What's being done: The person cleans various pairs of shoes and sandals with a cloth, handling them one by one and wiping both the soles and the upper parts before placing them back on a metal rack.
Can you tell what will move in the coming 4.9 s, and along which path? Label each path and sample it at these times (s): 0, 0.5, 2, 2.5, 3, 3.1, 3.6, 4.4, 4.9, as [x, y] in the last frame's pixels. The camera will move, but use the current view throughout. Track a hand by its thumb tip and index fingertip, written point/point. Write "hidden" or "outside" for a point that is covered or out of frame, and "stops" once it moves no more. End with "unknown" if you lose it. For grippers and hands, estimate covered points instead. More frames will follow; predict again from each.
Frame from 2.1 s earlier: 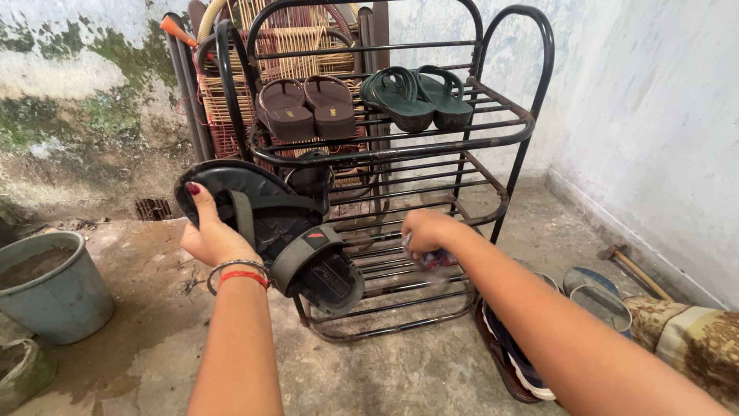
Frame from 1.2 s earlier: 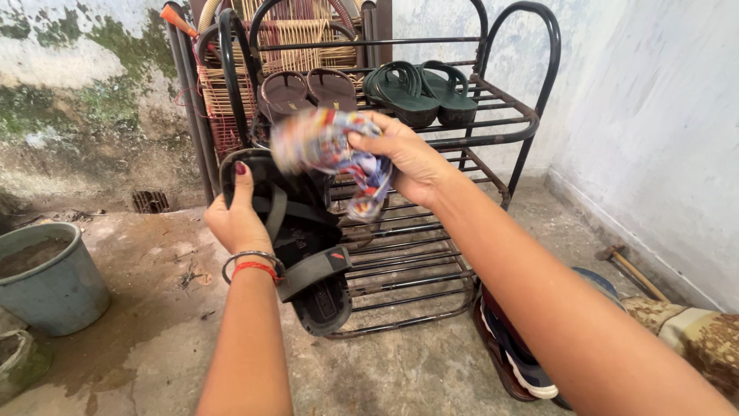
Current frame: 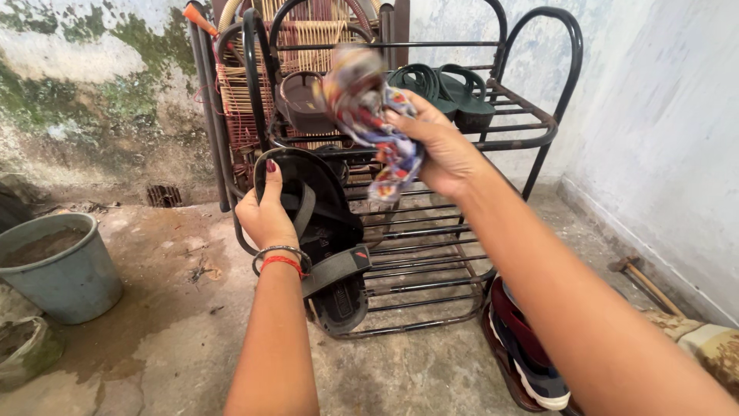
black sandal with grey straps: [320, 237] [311, 241] [314, 240] [305, 246] [304, 247] [304, 246] [303, 248] [312, 239] [311, 240]
multicoloured patterned cloth: [369, 119] [389, 205] [365, 198] [367, 172] [405, 234] [370, 165] [410, 249] [388, 217] [364, 214]
left hand: [271, 163]/[287, 195] [257, 165]/[278, 195] [242, 168]/[267, 187] [223, 193]/[242, 200] [227, 193]/[249, 201] [228, 192]/[250, 204] [221, 195]/[244, 208] [231, 191]/[249, 202] [221, 190]/[253, 202]
right hand: [388, 125]/[385, 112] [388, 194]/[378, 182] [371, 200]/[365, 197] [376, 168]/[372, 158] [399, 222]/[391, 210] [393, 154]/[392, 142] [411, 242]/[401, 230] [389, 217]/[392, 197] [349, 232]/[352, 208]

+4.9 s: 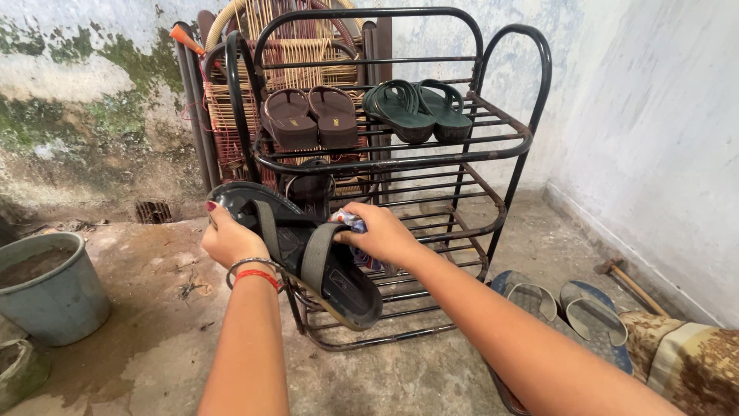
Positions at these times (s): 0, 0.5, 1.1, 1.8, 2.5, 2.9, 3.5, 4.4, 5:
black sandal with grey straps: [298, 250] [304, 243] [292, 230] [262, 242] [267, 241] [273, 235] [288, 236] [281, 232] [288, 244]
multicoloured patterned cloth: [350, 223] [372, 239] [362, 241] [354, 251] [415, 285] [353, 168] [357, 153] [409, 260] [397, 260]
left hand: [208, 203]/[240, 213] [218, 189]/[246, 195] [223, 190]/[265, 179] [200, 219]/[215, 206] [205, 212]/[218, 202] [211, 206]/[227, 191] [273, 190]/[213, 208] [253, 205]/[251, 199] [242, 198]/[264, 220]
right hand: [335, 241]/[338, 217] [352, 210]/[351, 218] [344, 205]/[340, 207] [365, 253]/[353, 233] [413, 283]/[403, 272] [380, 161]/[375, 148] [386, 151]/[382, 132] [407, 251]/[396, 240] [407, 257]/[393, 241]

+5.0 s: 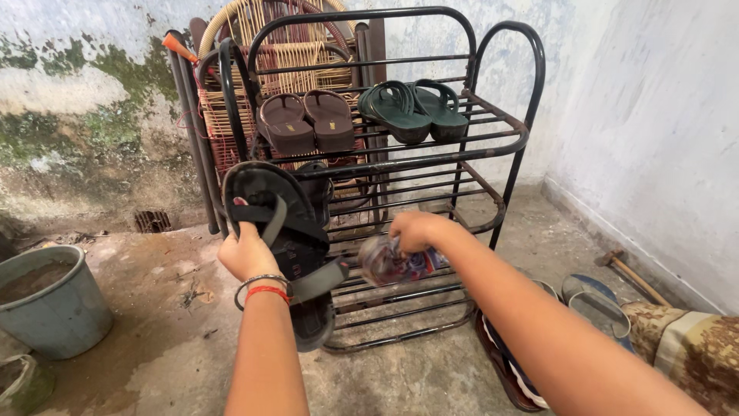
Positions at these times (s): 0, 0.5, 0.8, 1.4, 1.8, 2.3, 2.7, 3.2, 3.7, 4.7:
black sandal with grey straps: [286, 250] [303, 256] [297, 257] [305, 254] [309, 253] [334, 251] [328, 249] [314, 256] [300, 251] [306, 258]
multicoloured patterned cloth: [396, 261] [349, 174] [415, 269] [360, 223] [352, 225] [363, 209] [340, 209] [348, 220] [397, 265] [326, 164]
left hand: [239, 205]/[262, 226] [254, 198]/[278, 226] [237, 201]/[265, 227] [245, 203]/[274, 218] [251, 202]/[278, 211] [292, 243]/[304, 232] [289, 188]/[300, 211] [283, 194]/[261, 213] [259, 194]/[241, 227] [248, 213]/[269, 209]
right hand: [406, 258]/[392, 242] [365, 186]/[352, 171] [410, 268]/[399, 258] [352, 210]/[347, 203] [324, 230]/[322, 209] [346, 227]/[346, 210] [333, 232]/[332, 204] [346, 227]/[330, 205] [393, 256]/[378, 258] [349, 162]/[339, 141]

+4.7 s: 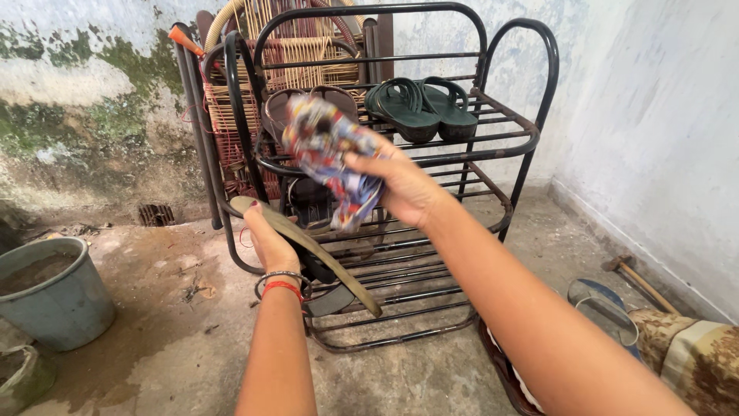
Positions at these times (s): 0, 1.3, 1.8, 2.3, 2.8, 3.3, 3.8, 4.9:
multicoloured patterned cloth: [331, 159] [336, 187] [340, 169] [364, 210] [420, 277] [376, 256] [348, 153] [412, 257]
left hand: [251, 208]/[272, 204] [265, 199]/[293, 193] [262, 197]/[292, 192] [258, 196]/[292, 192] [254, 198]/[272, 195] [277, 185]/[237, 212] [288, 180]/[240, 218] [261, 178]/[230, 234]
right hand: [355, 158]/[345, 137] [349, 194]/[345, 178] [357, 176]/[351, 160] [365, 207]/[356, 193] [404, 278]/[387, 262] [379, 258]/[368, 249] [373, 160]/[368, 139] [406, 254]/[395, 242]

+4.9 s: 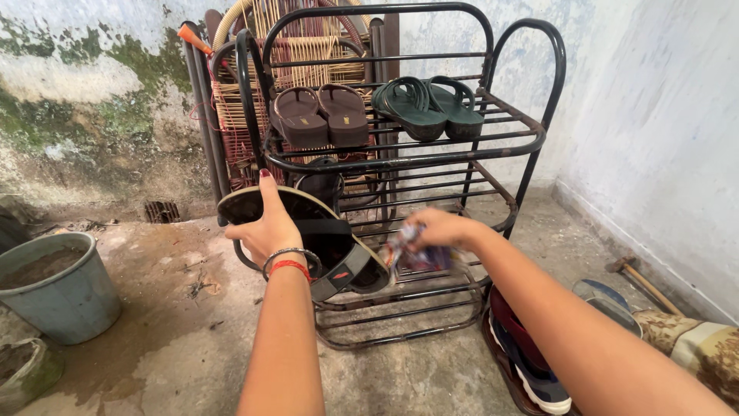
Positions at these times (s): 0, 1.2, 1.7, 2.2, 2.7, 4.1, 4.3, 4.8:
black sandal with grey straps: [309, 237] [332, 249] [323, 259] [325, 259] [320, 256] [327, 253] [335, 251] [339, 242]
multicoloured patterned cloth: [416, 254] [381, 223] [363, 222] [361, 126] [347, 151] [365, 219] [347, 210] [355, 186]
left hand: [267, 173]/[236, 228] [296, 186]/[297, 195] [287, 187]/[293, 198] [289, 186]/[291, 199] [284, 181]/[285, 185] [279, 186]/[281, 189] [289, 181]/[294, 189] [298, 170]/[303, 161]
right hand: [410, 252]/[399, 240] [353, 211]/[359, 202] [371, 219]/[368, 214] [379, 134]/[380, 123] [359, 165]/[359, 155] [351, 226]/[352, 207] [338, 239]/[340, 200] [349, 201]/[345, 185]

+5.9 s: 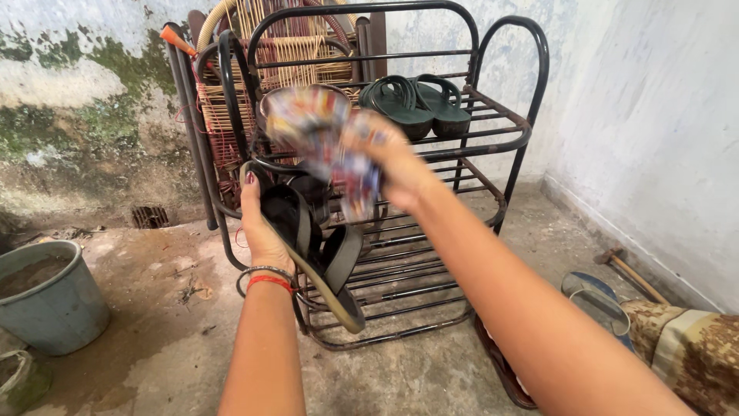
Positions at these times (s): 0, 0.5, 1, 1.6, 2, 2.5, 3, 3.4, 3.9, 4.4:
multicoloured patterned cloth: [326, 141] [340, 128] [377, 190] [385, 231] [406, 268] [362, 181] [367, 134] [423, 247] [349, 181] [367, 168]
left hand: [247, 180]/[263, 165] [282, 171]/[280, 176] [277, 176]/[251, 199] [250, 173]/[227, 207] [242, 177]/[221, 204] [249, 186]/[236, 197] [231, 200]/[229, 193] [229, 207]/[240, 200] [202, 203]/[225, 202] [192, 210]/[219, 213]
right hand: [349, 144]/[348, 126] [361, 127]/[360, 112] [382, 182]/[374, 166] [379, 224]/[366, 214] [409, 258]/[391, 252] [380, 187]/[364, 168] [392, 136]/[385, 116] [416, 241]/[402, 233] [367, 188]/[361, 174] [380, 165]/[374, 154]

